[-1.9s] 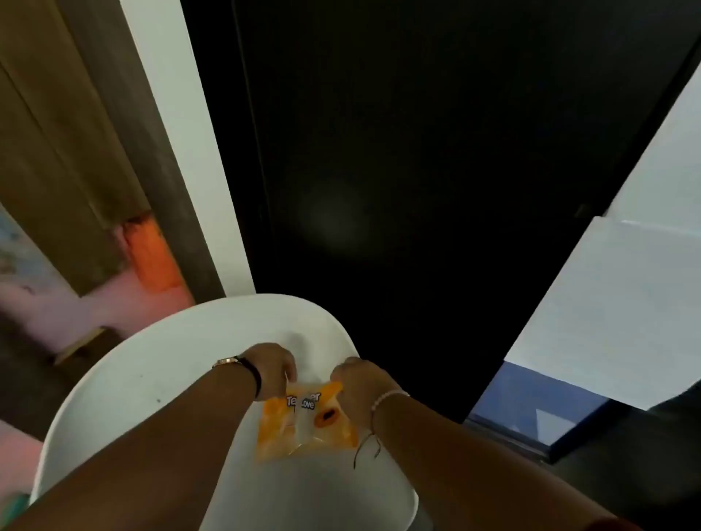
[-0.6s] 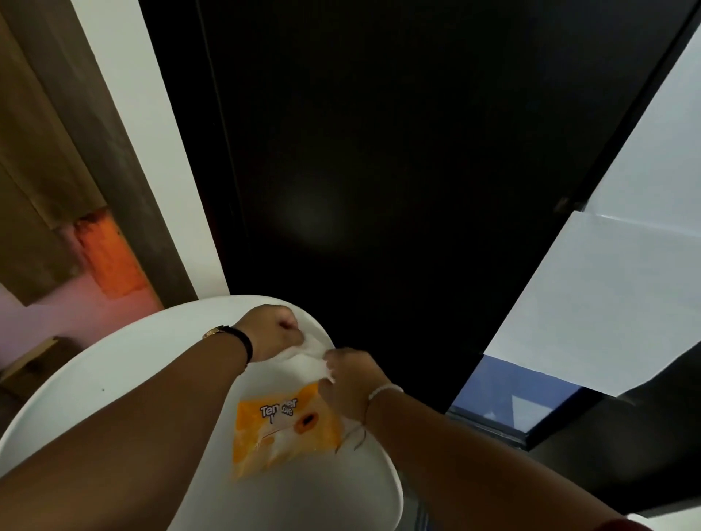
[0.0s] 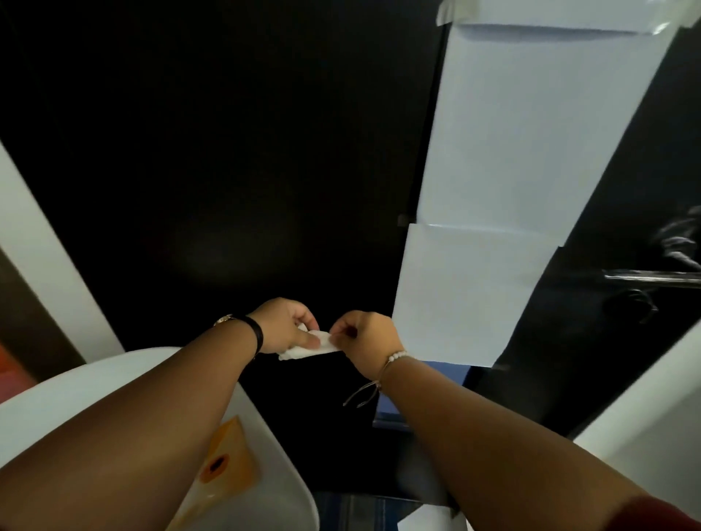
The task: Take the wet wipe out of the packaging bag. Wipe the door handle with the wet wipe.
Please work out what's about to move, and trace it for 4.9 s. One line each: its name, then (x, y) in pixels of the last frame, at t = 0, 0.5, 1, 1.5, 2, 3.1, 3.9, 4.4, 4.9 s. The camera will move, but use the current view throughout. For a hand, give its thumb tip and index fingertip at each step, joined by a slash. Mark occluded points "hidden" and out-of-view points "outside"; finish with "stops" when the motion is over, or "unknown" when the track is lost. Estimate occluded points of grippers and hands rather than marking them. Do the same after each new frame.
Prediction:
white wet wipe: (312, 346) (480, 314) (642, 262) (680, 224) (673, 211) (599, 269) (598, 281) (635, 279) (642, 275)
left hand: (320, 344)/(318, 335) (485, 315)/(492, 308) (630, 268)/(651, 256) (679, 214)/(690, 213) (653, 202)/(666, 192) (583, 241)/(603, 241) (581, 251)/(600, 250) (639, 227)/(633, 241) (637, 229)/(621, 251)
right hand: (337, 333)/(332, 335) (497, 319)/(499, 318) (678, 256)/(683, 262) (689, 220)/(692, 194) (695, 197)/outside (612, 288)/(592, 267) (622, 281)/(613, 281) (658, 288)/(645, 263) (657, 270)/(644, 279)

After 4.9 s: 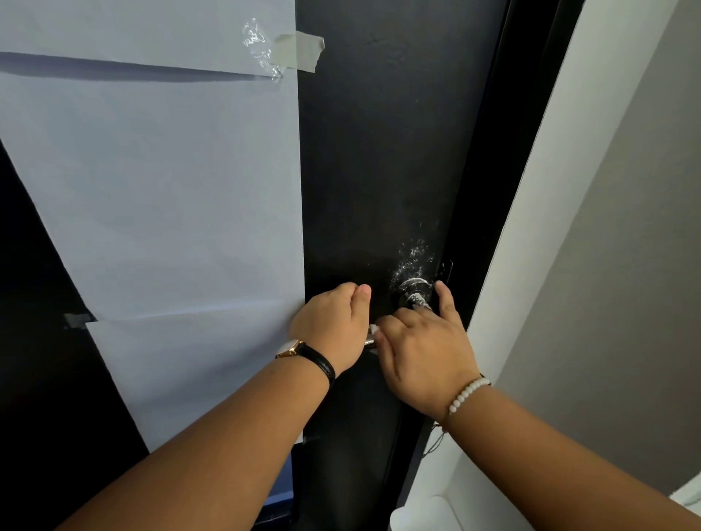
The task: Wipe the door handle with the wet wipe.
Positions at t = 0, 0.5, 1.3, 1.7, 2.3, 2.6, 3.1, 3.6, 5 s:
white wet wipe: (375, 331) (403, 321) (410, 300) (414, 301) (422, 305) (441, 341) (417, 295) (414, 296) (410, 294)
left hand: (362, 282)/(364, 301) (364, 287)/(364, 307) (378, 294)/(385, 304) stops
right hand: (380, 327)/(383, 332) (420, 332)/(410, 308) (415, 311)/(412, 304) (419, 306)/(417, 313) (423, 320)/(423, 315) (431, 311)/(429, 316) (417, 298)/(411, 299) (420, 295)/(416, 296) (416, 286)/(422, 302)

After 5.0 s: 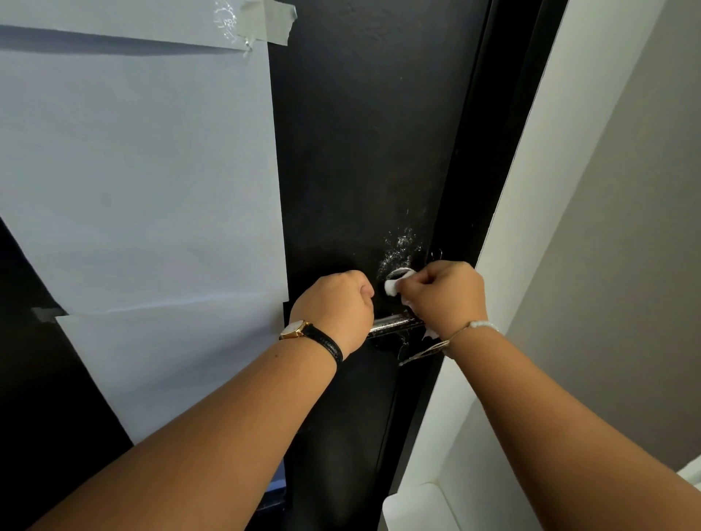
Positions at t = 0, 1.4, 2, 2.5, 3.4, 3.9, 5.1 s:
white wet wipe: (398, 284) (386, 277) (379, 276) (411, 242) (389, 265) (422, 286) (413, 272)
left hand: (361, 287)/(374, 291) (368, 279)/(373, 283) (367, 293)/(350, 224) stops
right hand: (403, 276)/(410, 292) (390, 290)/(388, 293) (383, 297)/(384, 296) (425, 243)/(417, 245) (394, 271)/(387, 273) (419, 282)/(427, 286) (418, 273)/(411, 264)

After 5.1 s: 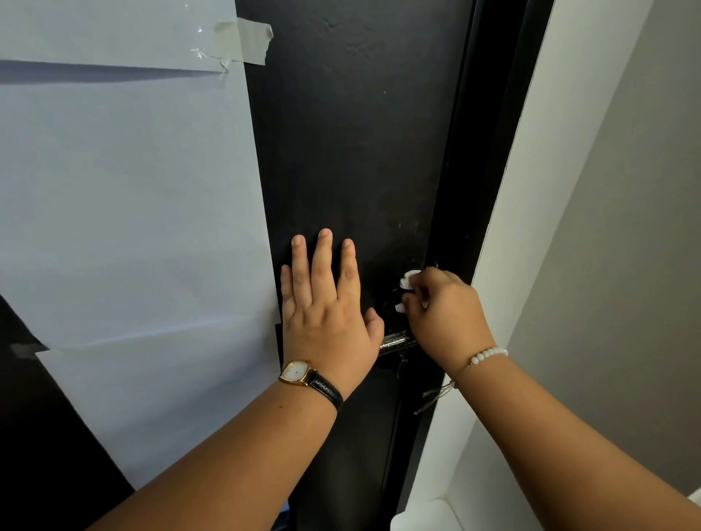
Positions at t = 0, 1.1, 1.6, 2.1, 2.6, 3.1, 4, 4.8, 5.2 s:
white wet wipe: (409, 287) (391, 293) (389, 309) (397, 307) (394, 309) (410, 320) (418, 305) (401, 285) (398, 285)
left hand: (363, 310)/(341, 244) (389, 290)/(397, 272) (365, 300)/(363, 301) (362, 311)/(377, 293) (375, 322)/(374, 323) (362, 314)/(377, 302) (359, 318)/(374, 298) (361, 312)/(378, 296) (358, 314)/(380, 295)
right hand: (414, 288)/(407, 279) (396, 292)/(391, 288) (401, 299)/(393, 292) (403, 340)/(398, 324) (386, 334)/(386, 330) (414, 317)/(421, 311) (419, 297)/(423, 302) (402, 294)/(397, 285) (402, 289)/(397, 285)

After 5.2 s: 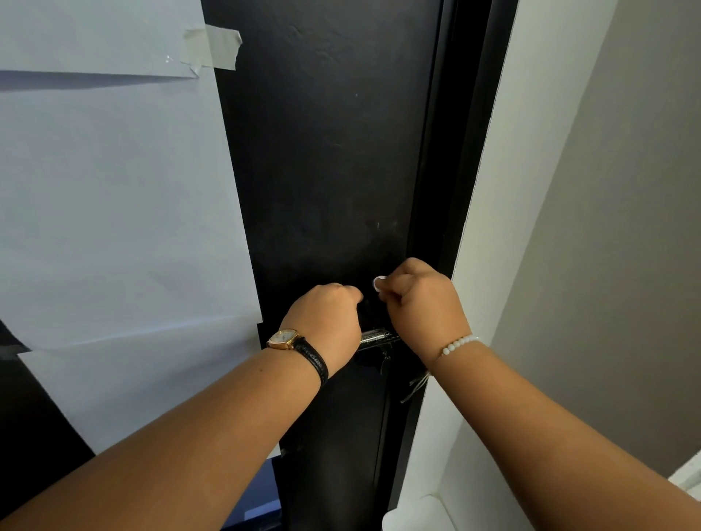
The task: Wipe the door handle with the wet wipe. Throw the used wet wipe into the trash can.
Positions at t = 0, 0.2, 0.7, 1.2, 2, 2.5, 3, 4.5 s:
white wet wipe: (379, 284) (395, 305) (397, 300) (394, 300) (397, 333) (396, 317) (379, 297) (486, 368)
left hand: (339, 312)/(361, 293) (339, 312)/(361, 297) (338, 315)/(358, 297) (340, 315)/(361, 294) (341, 313)/(357, 302) (340, 313)/(358, 298) (340, 312)/(358, 299) (485, 370)/(485, 362)
right hand: (383, 287)/(379, 284) (397, 298)/(391, 298) (397, 312)/(396, 311) (390, 291)/(388, 289) (393, 289)/(386, 283) (397, 299)/(396, 291) (382, 292)/(383, 280) (488, 368)/(486, 366)

